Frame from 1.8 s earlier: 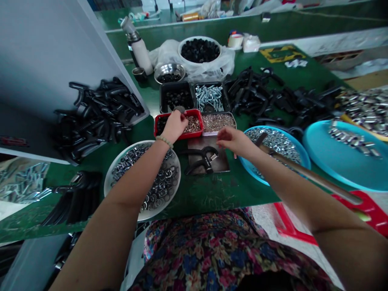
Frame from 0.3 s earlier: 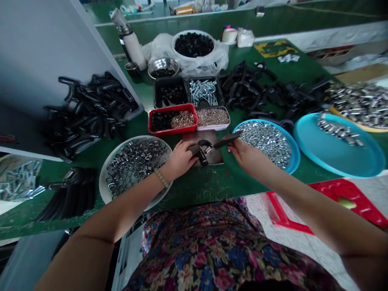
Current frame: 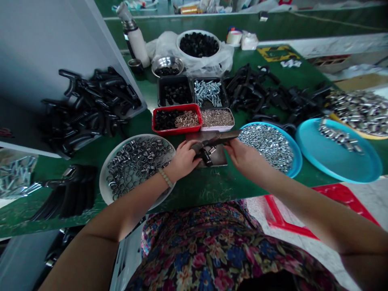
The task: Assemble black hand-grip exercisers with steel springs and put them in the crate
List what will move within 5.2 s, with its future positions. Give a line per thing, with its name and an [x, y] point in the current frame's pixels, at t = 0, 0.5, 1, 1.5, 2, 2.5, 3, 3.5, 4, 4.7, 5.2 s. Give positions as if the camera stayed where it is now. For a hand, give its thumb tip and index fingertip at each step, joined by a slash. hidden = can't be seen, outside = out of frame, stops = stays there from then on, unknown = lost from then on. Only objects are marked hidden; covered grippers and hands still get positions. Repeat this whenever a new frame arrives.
wooden-handled hammer: [239, 154] [293, 163] [287, 159] [281, 156] [281, 156] [281, 156] [282, 157] [248, 152] [246, 149] [258, 156] [257, 160]
black hand-grip exerciser: [204, 154] [211, 148] [208, 153] [208, 153] [207, 154] [208, 155] [209, 155] [208, 153] [207, 153] [206, 153] [211, 152]
left hand: [199, 159]/[202, 146] [206, 152]/[207, 153] [208, 118]/[205, 119] [215, 108]/[215, 111] [202, 140]/[202, 140] [206, 149]/[201, 152] [205, 152]/[202, 155] [204, 158]/[204, 154] [204, 158]/[202, 159] [213, 114]/[211, 114] [210, 143]/[210, 141]
right hand: [222, 146]/[220, 144] [258, 140]/[259, 135] [216, 116]/[216, 116] [214, 136]/[212, 137] [211, 141]/[210, 143] [225, 142]/[218, 135] [274, 153]/[276, 150] [239, 154]/[235, 139] [239, 152]/[236, 138] [257, 162]/[252, 147] [252, 163]/[246, 151]

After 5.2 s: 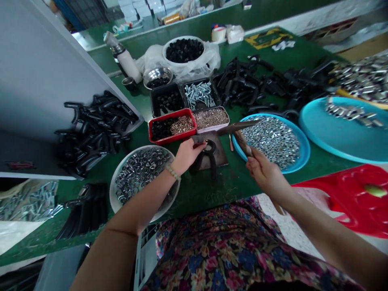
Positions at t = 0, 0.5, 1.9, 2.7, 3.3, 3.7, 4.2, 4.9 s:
wooden-handled hammer: [251, 158] [249, 158] hidden [283, 159] stops
black hand-grip exerciser: [207, 155] [207, 154] [203, 155] [215, 155] [213, 151] [175, 158] [62, 208] hidden
left hand: [206, 145]/[205, 143] [207, 153]/[203, 153] [175, 144]/[174, 142] [187, 152]/[185, 145] [192, 163]/[193, 154] [181, 169]/[184, 162] [64, 211]/[65, 221] [162, 104]/[163, 105]

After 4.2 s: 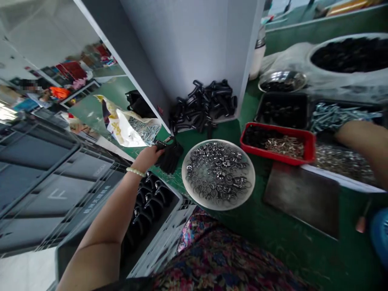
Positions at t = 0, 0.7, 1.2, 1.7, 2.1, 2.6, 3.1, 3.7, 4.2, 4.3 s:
silver bolt: hidden [342, 157] [353, 181] [326, 200] [313, 223] [310, 213] outside outside outside [372, 255]
small black adjustment knob: hidden hidden [327, 158] [327, 196] [302, 221] [311, 226] outside outside outside [383, 279]
small silver nut: hidden hidden hidden hidden hidden hidden hidden outside outside [370, 245]
left hand: [164, 150]/[160, 155] [281, 113]/[278, 114] [332, 154]/[338, 151] [347, 215]/[337, 188] [305, 227]/[309, 221] [249, 172]/[247, 172] outside outside outside/[386, 239] [386, 255]/[371, 238]
right hand: [317, 120]/[315, 123] [338, 159]/[330, 153] [356, 189]/[354, 182] [331, 209]/[325, 194] [316, 213]/[310, 220] [314, 229]/[310, 220] outside outside outside outside/[372, 266]

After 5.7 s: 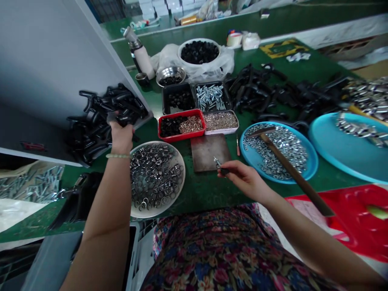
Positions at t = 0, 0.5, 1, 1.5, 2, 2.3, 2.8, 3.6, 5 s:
wooden-handled hammer: [290, 168] [290, 168] [290, 168] [290, 168] [290, 168] [290, 168] [290, 168] [290, 168] [247, 159]
silver bolt: [218, 164] [219, 163] [223, 173] [223, 180] [208, 166] hidden hidden hidden hidden
small black adjustment knob: [224, 171] [221, 171] [229, 179] [229, 184] [212, 167] hidden hidden hidden hidden
black plastic grip handle: [120, 120] [201, 169] [204, 176] [211, 176] [202, 164] [208, 160] stops
small silver nut: [216, 161] [219, 159] [222, 171] hidden hidden hidden hidden hidden hidden
left hand: [135, 128]/[123, 115] [214, 161]/[205, 154] [220, 168]/[214, 161] [226, 187]/[218, 168] [212, 172]/[207, 156] [210, 164]/[213, 150] [209, 165]/[211, 149] [210, 165]/[207, 148] [209, 164]/[206, 147]
right hand: [227, 175]/[220, 168] [226, 178]/[217, 170] [231, 180]/[224, 174] [232, 185]/[226, 171] [212, 166]/[216, 163] [196, 125]/[196, 125] [198, 120]/[192, 119] [211, 150]/[213, 151] [229, 155]/[222, 143]

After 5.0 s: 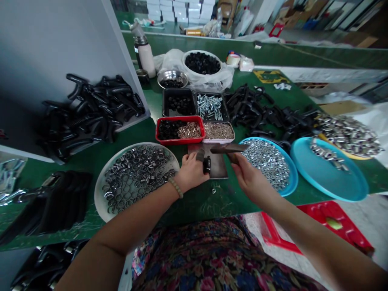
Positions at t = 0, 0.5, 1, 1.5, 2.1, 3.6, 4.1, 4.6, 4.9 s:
wooden-handled hammer: [246, 170] [282, 176] [289, 182] stops
small black adjustment knob: hidden hidden hidden [220, 158] [219, 157] [216, 166] [219, 169] hidden hidden
black plastic grip handle: [206, 165] [204, 158] [199, 160] [202, 166] [202, 162] [200, 171] [202, 173] [218, 169] [215, 168]
steel spring: hidden hidden hidden hidden hidden hidden [323, 167] [255, 162] [226, 165]
left hand: [206, 171]/[205, 154] [211, 161]/[211, 155] [213, 152]/[206, 142] [222, 162]/[210, 148] [218, 159]/[210, 148] [216, 166]/[205, 153] [224, 171]/[207, 153] [236, 175]/[229, 154] [233, 174]/[229, 154]
right hand: [230, 165]/[223, 152] [264, 162]/[265, 153] [334, 156]/[343, 159] [307, 145]/[308, 140] [296, 141]/[301, 137] [318, 161]/[326, 162] [332, 160]/[335, 165] [270, 163]/[268, 160] [235, 167]/[232, 164]

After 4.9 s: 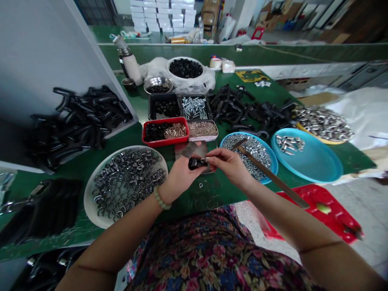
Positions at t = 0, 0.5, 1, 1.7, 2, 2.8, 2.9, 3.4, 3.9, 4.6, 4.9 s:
black plastic grip handle: [195, 164] [197, 166] [186, 164] [186, 180] [185, 182] [180, 189] [180, 189] [171, 156] [185, 166] stops
steel spring: [205, 160] [198, 152] [186, 148] [188, 158] [191, 161] [187, 166] [186, 167] [184, 150] [196, 159] stops
black plastic grip handle with curved head: hidden hidden [237, 117] [212, 176] [212, 184] [205, 192] [204, 192] [185, 146] [186, 154] stops
left hand: [206, 166]/[203, 149] [203, 159]/[203, 159] [189, 152]/[185, 157] [190, 162]/[185, 168] [191, 167]/[184, 173] [188, 170]/[181, 179] [188, 171]/[181, 180] [180, 158]/[181, 152] unknown
right hand: [207, 160]/[207, 157] [210, 143]/[203, 135] [238, 119]/[236, 116] [210, 154]/[206, 165] [199, 155]/[201, 169] [189, 159]/[192, 171] [189, 160]/[191, 172] [184, 132]/[182, 140] [179, 128]/[180, 128] [201, 154]/[201, 155] [201, 157]/[200, 157]

